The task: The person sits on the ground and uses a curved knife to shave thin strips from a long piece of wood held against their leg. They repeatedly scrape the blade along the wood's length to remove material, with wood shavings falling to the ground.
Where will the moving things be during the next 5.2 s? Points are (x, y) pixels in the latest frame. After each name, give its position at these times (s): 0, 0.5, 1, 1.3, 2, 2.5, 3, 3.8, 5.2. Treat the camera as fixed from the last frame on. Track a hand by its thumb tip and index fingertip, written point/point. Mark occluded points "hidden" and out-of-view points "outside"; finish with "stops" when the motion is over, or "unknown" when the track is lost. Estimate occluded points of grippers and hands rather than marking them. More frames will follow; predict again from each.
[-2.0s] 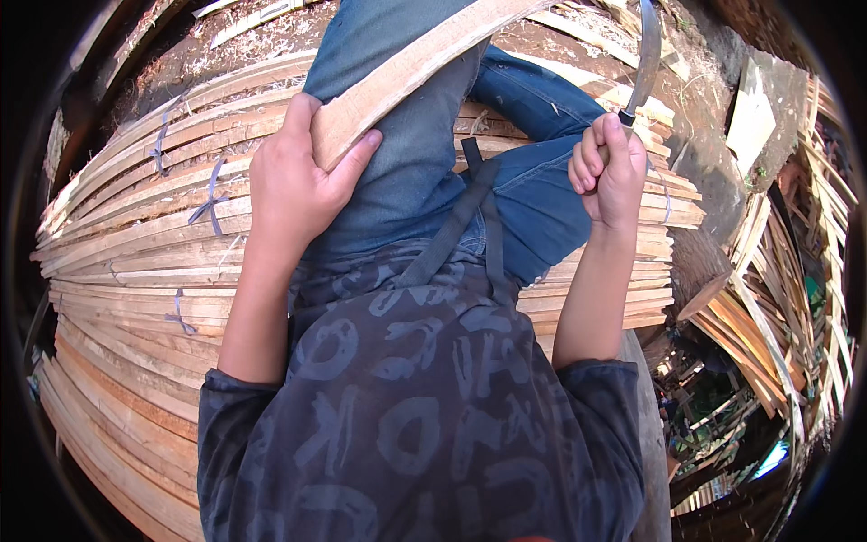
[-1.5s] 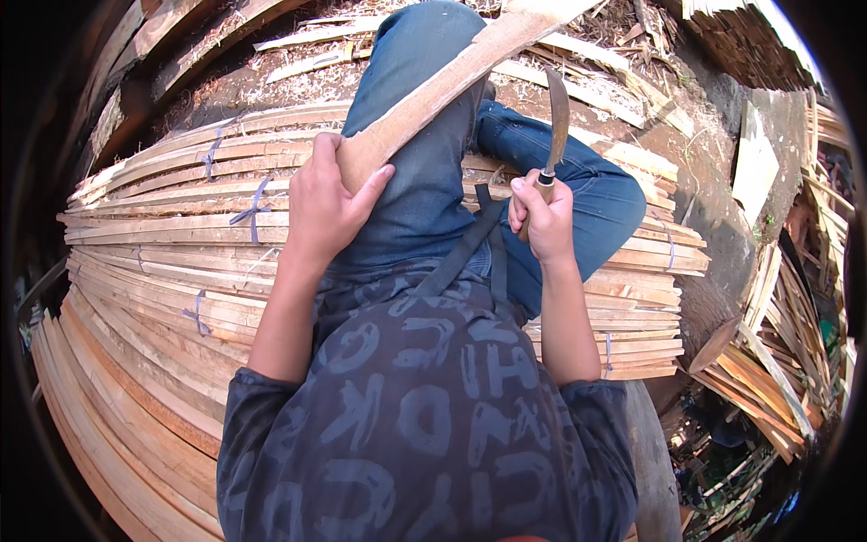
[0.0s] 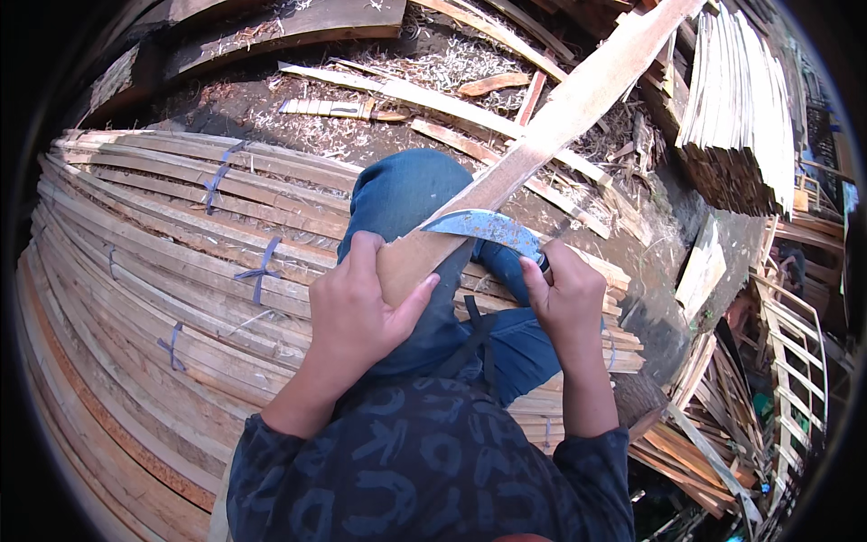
long shaped wooden slat: (540, 138) (543, 152) (548, 150) (546, 144) (541, 155) (537, 149) (541, 143) (578, 134) (582, 168)
curved knife: (504, 230) (609, 178) (545, 214) (627, 146) (504, 233) (508, 235) (560, 182) (503, 218) (605, 256)
left hand: (428, 281)/(383, 251) (434, 282)/(387, 251) (432, 282)/(386, 250) (429, 281)/(385, 248) (436, 278)/(393, 246) (437, 277)/(393, 244) (445, 275)/(396, 244) (445, 266)/(397, 242) (405, 287)/(367, 258)
right hand: (517, 261)/(545, 269) (611, 215)/(619, 233) (552, 247)/(576, 268) (626, 189)/(631, 212) (521, 263)/(552, 277) (520, 262)/(555, 274) (567, 210)/(592, 231) (517, 234)/(539, 254) (573, 278)/(572, 274)

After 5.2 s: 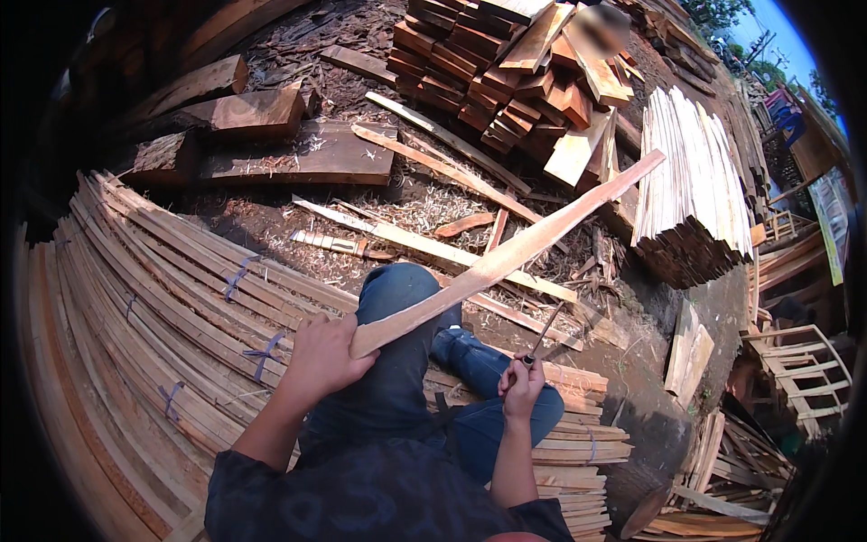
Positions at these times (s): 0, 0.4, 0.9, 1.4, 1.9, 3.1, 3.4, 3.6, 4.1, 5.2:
long shaped wooden slat: (496, 266) (489, 281) (495, 284) (483, 276) (476, 263) (472, 263) (472, 260) (473, 261) (473, 264) (474, 271)
curved knife: (540, 337) (514, 349) (502, 336) (490, 345) (438, 333) (463, 309) (473, 294) (459, 310) (455, 326) (491, 355)
left hand: (373, 356)/(348, 334) (374, 356)/(352, 331) (380, 368)/(349, 341) (379, 374)/(380, 377) (390, 373)/(384, 378) (397, 370)/(385, 372) (398, 370)/(387, 370) (398, 369)/(388, 366) (399, 369)/(391, 370) (398, 369)/(391, 376)
right hand: (515, 359)/(515, 357) (504, 375)/(494, 372) (492, 361)/(479, 358) (482, 368)/(480, 368) (444, 355)/(460, 362) (461, 330)/(486, 344) (467, 319)/(492, 336) (458, 329)/(485, 344) (457, 338)/(484, 349) (486, 364)/(484, 388)

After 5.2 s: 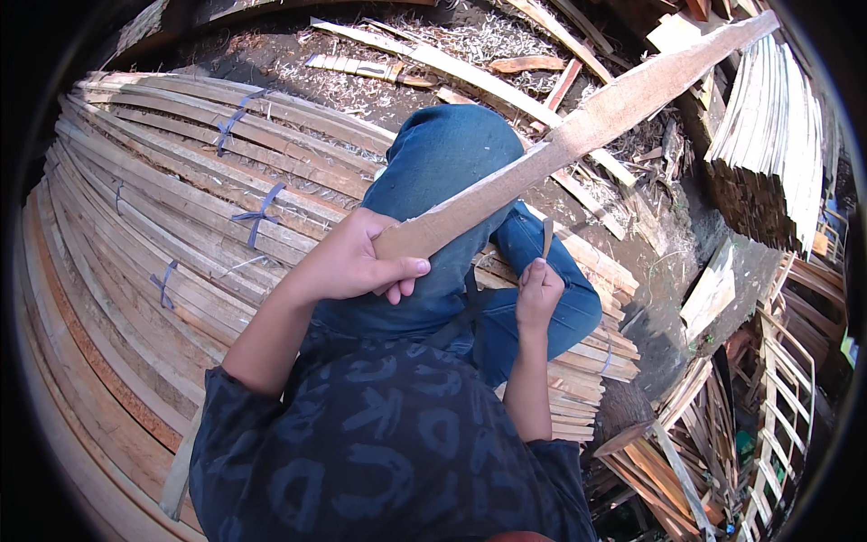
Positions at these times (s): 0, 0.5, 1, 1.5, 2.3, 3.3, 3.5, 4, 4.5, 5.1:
long shaped wooden slat: (569, 140) (535, 103) (534, 114) (552, 139) (559, 155) (560, 151) (566, 151) (559, 148) (571, 156) (559, 160)
curved knife: (547, 243) (565, 244) (500, 248) (481, 246) (688, 213) (612, 192) (630, 224) (495, 244) (684, 227) (483, 242)
left hand: (428, 265)/(417, 271) (422, 261)/(419, 261) (421, 268)/(418, 266) (433, 283)/(432, 278) (427, 296)/(424, 292) (443, 290)/(435, 290) (444, 287)/(436, 288) (447, 283)/(438, 284) (428, 285)/(424, 283) (427, 283)/(424, 280)
right hand: (540, 254)/(528, 281) (554, 258)/(541, 279) (494, 269)/(521, 288) (480, 267)/(524, 284) (670, 223)/(655, 264) (601, 222)/(605, 249) (614, 243)/(610, 273) (491, 258)/(539, 277) (661, 238)/(642, 269) (480, 264)/(519, 283)

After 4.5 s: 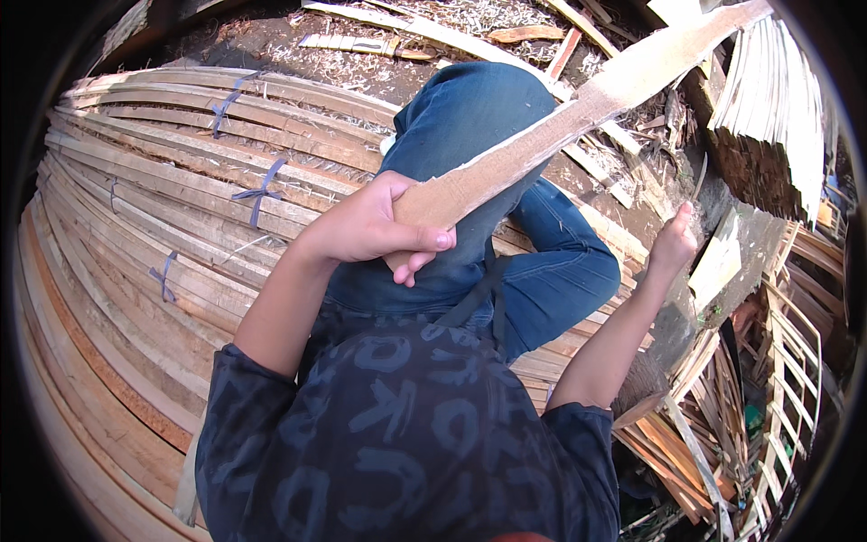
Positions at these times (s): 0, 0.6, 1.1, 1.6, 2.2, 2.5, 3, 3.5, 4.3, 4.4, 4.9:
long shaped wooden slat: (596, 103) (583, 107) (584, 108) (583, 109) (550, 108) (549, 110) (617, 72) (595, 86) (577, 103) stops
curved knife: (699, 186) (504, 199) (629, 150) (584, 212) (550, 227) (517, 238) (442, 245) (434, 240) (465, 222) (469, 220) (693, 195)
left hand: (454, 241)/(447, 241) (454, 239)/(448, 238) (460, 238)/(456, 238) (457, 248)/(443, 241) (410, 264)/(415, 255) (416, 271)/(426, 245) (417, 285)/(414, 274) (414, 278)/(414, 274) (412, 272)/(430, 261) (412, 270)/(433, 259) (405, 285)/(414, 275)
right hand: (678, 196)/(660, 229) (504, 220)/(543, 242) (621, 183)/(616, 220) (578, 227)/(569, 259) (547, 241)/(542, 264) (510, 257)/(532, 272) (447, 268)/(489, 274) (441, 264)/(487, 268) (466, 242)/(529, 249) (470, 238)/(533, 245) (678, 210)/(662, 246)

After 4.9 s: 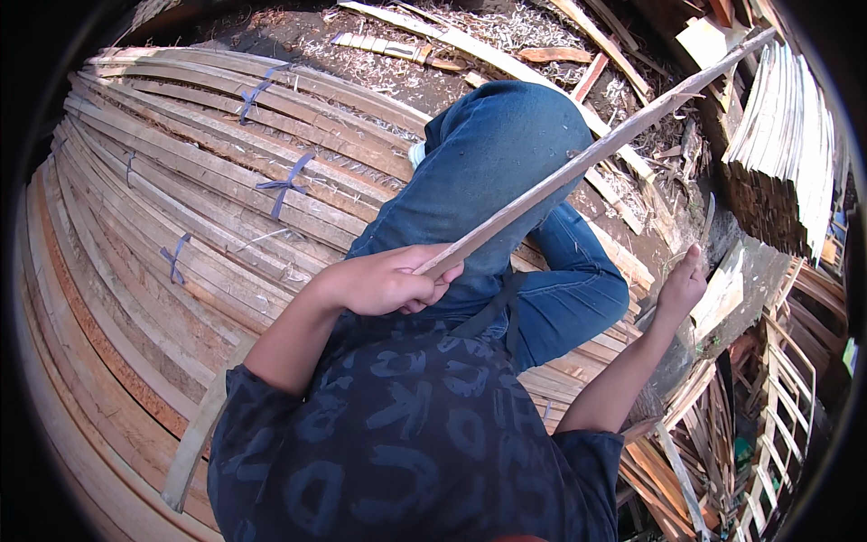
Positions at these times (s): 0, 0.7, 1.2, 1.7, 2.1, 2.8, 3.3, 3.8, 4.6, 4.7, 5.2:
long shaped wooden slat: (616, 137) (607, 151) (610, 154) (598, 161) (597, 161) (599, 156) (595, 160) (598, 162) (610, 158) (609, 158) (613, 170)
curved knife: (706, 228) (498, 248) (691, 195) (534, 262) (484, 269) (507, 252) (679, 230) (505, 257) (558, 223) (627, 195) (620, 264)
left hand: (435, 292)/(444, 282) (443, 289)/(462, 283) (435, 301)/(453, 286) (429, 296)/(443, 278) (428, 290)/(444, 280) (442, 287)/(466, 266) (425, 295)/(440, 280) (438, 287)/(464, 256) (444, 279)/(459, 255) (441, 282)/(455, 258) (447, 288)/(450, 259)
right hand: (691, 241)/(673, 274) (495, 264)/(544, 276) (667, 222)/(654, 257) (529, 280)/(554, 294) (485, 289)/(538, 298) (504, 270)/(565, 286) (668, 248)/(655, 285) (503, 276)/(556, 291) (598, 233)/(619, 266) (642, 241)/(645, 274) (609, 276)/(603, 306)

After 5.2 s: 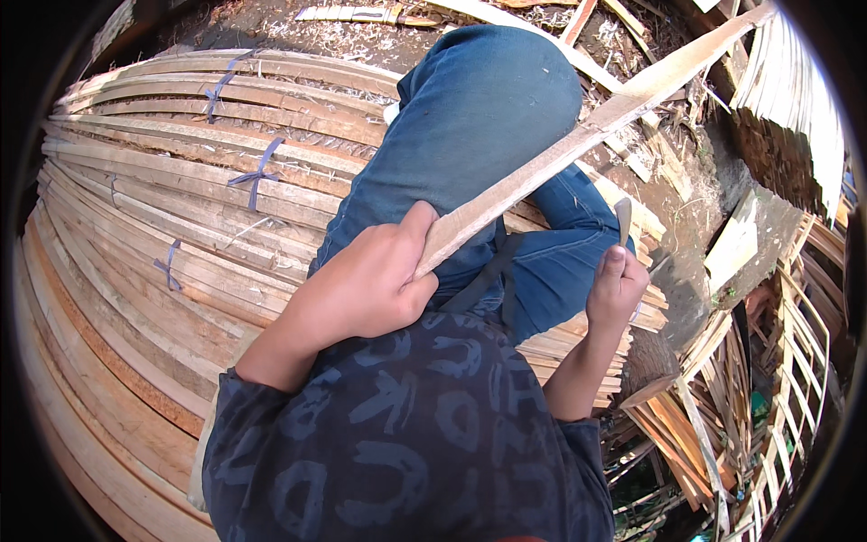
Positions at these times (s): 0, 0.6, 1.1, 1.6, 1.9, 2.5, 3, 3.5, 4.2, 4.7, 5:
long shaped wooden slat: (604, 119) (611, 102) (608, 100) (614, 96) (605, 98) (607, 93) (605, 93) (606, 95) (605, 97) (596, 85) (588, 78)
curved knife: (623, 225) (494, 232) (512, 217) (565, 195) (717, 222) (513, 212) (518, 208) (551, 183) (638, 211) (502, 186) (572, 130)
left hand: (418, 270)/(419, 238) (430, 246)/(417, 210) (427, 245)/(419, 207) (437, 247)/(421, 209) (425, 243)/(414, 207) (431, 242)/(418, 206) (432, 241)/(417, 207) (436, 242)/(420, 207) (439, 237)/(411, 204) (443, 223)/(409, 192) (434, 224)/(401, 190)
right hand: (610, 240)/(605, 272) (493, 254)/(546, 265) (504, 235)/(567, 250) (568, 212)/(605, 236) (700, 232)/(679, 265) (507, 232)/(557, 247) (508, 233)/(549, 243) (540, 202)/(589, 222) (629, 223)/(612, 253) (510, 215)/(543, 234) (554, 173)/(581, 202)

